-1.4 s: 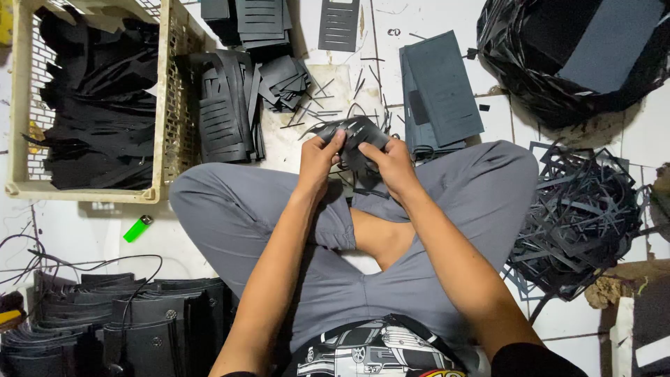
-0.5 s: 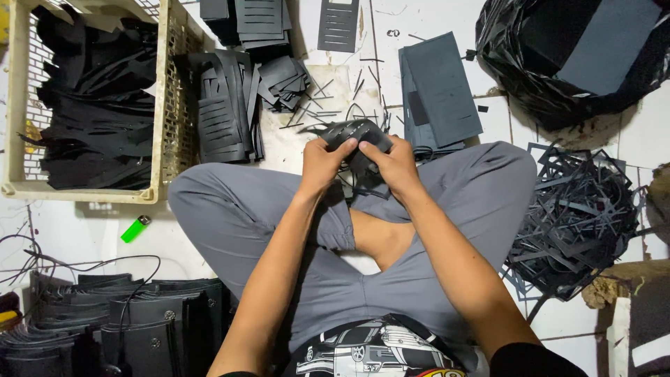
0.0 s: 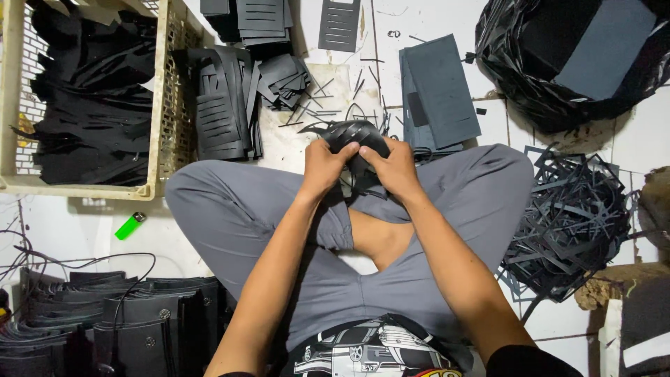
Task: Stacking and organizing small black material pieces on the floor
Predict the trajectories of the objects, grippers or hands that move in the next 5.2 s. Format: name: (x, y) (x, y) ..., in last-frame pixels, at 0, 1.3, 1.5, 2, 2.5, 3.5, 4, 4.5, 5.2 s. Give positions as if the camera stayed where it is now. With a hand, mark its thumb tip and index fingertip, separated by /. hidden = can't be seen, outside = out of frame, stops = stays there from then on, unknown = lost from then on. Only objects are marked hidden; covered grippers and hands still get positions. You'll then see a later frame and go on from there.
black slotted wallet panel: (352, 137) (347, 135) (351, 135) (350, 137) (339, 125) (337, 137) (343, 127) (343, 137) (218, 100)
left hand: (356, 147)/(349, 149) (358, 137)/(355, 134) (356, 137)/(355, 139) (348, 136)/(349, 141) (341, 130)/(339, 127) (366, 146)/(361, 138) (352, 137)/(351, 134) (325, 126)/(331, 123) (187, 100)/(154, 84)
right hand: (360, 147)/(366, 154) (366, 144)/(367, 144) (364, 145)/(371, 136) (381, 141)/(373, 134) (387, 128)/(373, 126) (373, 142)/(375, 146) (379, 141)/(373, 124) (362, 158)/(365, 154) (254, 137)/(248, 116)

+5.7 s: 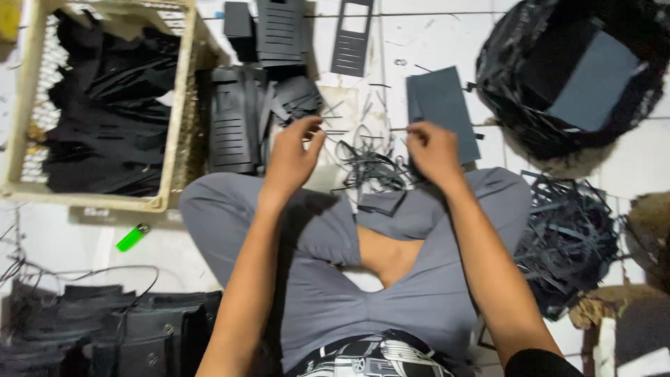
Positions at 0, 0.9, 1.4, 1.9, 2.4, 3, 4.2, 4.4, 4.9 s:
black slotted wallet panel with blue-gray backing: (444, 113) (456, 95) (351, 138) (360, 165) (352, 166) (357, 194) (349, 184) (355, 192) (366, 166)
small rectangular cutout piece: hidden hidden (375, 131) (385, 153) (378, 125) (302, 115) stops
left hand: (323, 136)/(324, 123) (368, 147)/(375, 144) (342, 130)/(350, 116) (348, 140)/(357, 131) (356, 152)/(359, 146) (353, 157)/(353, 151) (360, 155)/(361, 148) (358, 151)/(357, 142) (355, 137)/(372, 141)
right hand: (411, 140)/(407, 130) (447, 132)/(453, 111) (338, 197)/(338, 189) (389, 146)/(401, 141) (387, 132)/(379, 115) (338, 133)/(334, 121) (339, 86)/(336, 71) (296, 129)/(289, 110) (390, 145)/(383, 141)

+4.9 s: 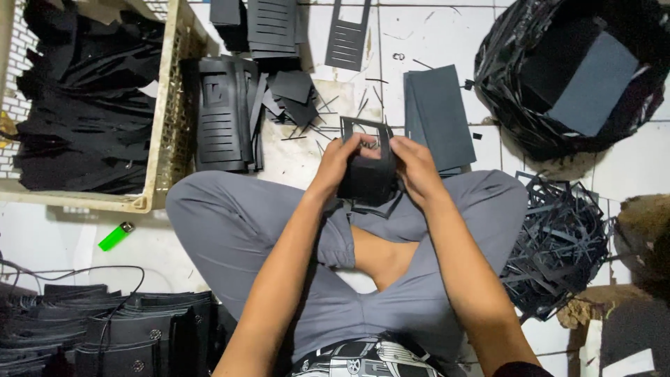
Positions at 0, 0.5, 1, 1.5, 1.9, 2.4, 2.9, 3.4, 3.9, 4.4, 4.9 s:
black slotted wallet panel with blue-gray backing: (367, 165) (362, 167) (361, 170) (371, 172) (365, 181) (356, 182) (404, 169) (348, 145) (301, 121) (368, 142) (372, 156)
left hand: (357, 134)/(374, 138) (369, 144)/(362, 153) (363, 145)/(360, 155) (364, 135)/(380, 158) (371, 144)/(364, 150) (349, 129)/(349, 138) (399, 159)/(388, 160) (329, 121)/(336, 123) (261, 113)/(272, 113) (345, 127)/(350, 129) (368, 150)/(363, 143)
right hand: (392, 143)/(385, 138) (378, 151)/(375, 162) (380, 140)/(372, 148) (383, 139)/(414, 115) (370, 160)/(369, 159) (362, 175)/(364, 181) (451, 118)/(424, 131) (348, 182)/(355, 198) (372, 172)/(382, 157) (398, 143)/(405, 144) (377, 151)/(377, 150)

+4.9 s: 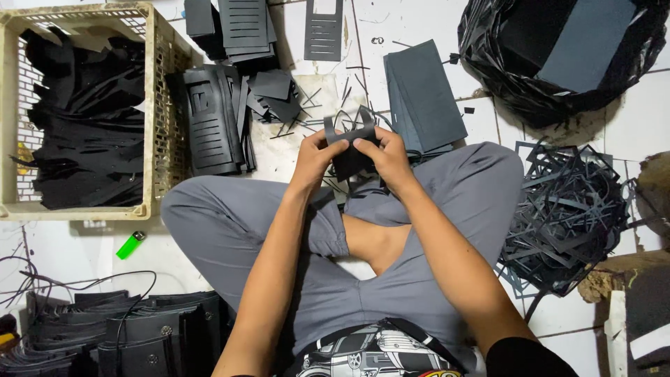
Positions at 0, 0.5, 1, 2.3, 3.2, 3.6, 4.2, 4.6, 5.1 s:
left hand: (348, 143)/(343, 137) (353, 137)/(350, 134) (337, 130)/(336, 127) (341, 130)/(339, 140) (333, 129)/(333, 135) (345, 136)/(343, 134) (344, 132)/(342, 131) (335, 131)/(338, 135) (339, 134)/(342, 141)

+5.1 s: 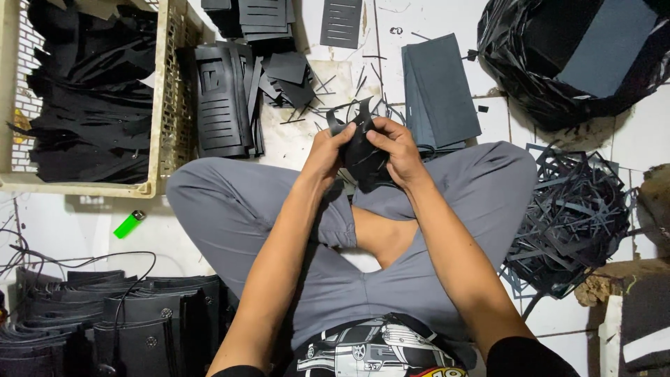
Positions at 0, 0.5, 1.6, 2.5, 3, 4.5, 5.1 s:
right hand: (369, 131)/(367, 130) (364, 135)/(365, 133) (364, 133)/(368, 128) (363, 125)/(379, 111) (365, 131)/(367, 133) (365, 135)/(363, 138) (359, 138)/(362, 138)

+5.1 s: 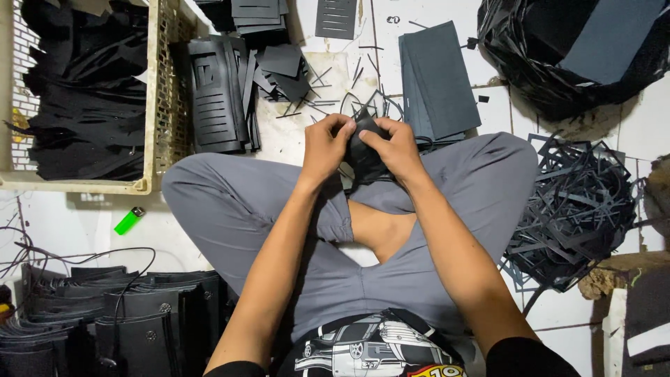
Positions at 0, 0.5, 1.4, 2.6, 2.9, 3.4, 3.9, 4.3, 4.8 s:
black slotted wallet panel with blue-gray backing: (364, 145) (367, 144) (369, 143) (371, 143) (378, 136) (361, 137) (375, 130) (330, 103) (366, 129)
left hand: (352, 124)/(354, 126) (358, 120)/(359, 127) (355, 129)/(353, 129) (359, 129)/(356, 128) (358, 124)/(357, 124) (356, 121)/(350, 117) (353, 116)/(353, 117) (334, 106)/(337, 105) (344, 111)/(349, 110)
right hand: (358, 132)/(361, 132) (367, 131)/(366, 133) (383, 123)/(372, 116) (358, 136)/(364, 124) (355, 138)/(363, 118) (361, 123)/(358, 116) (373, 120)/(372, 122) (381, 123)/(372, 111) (362, 130)/(367, 128)

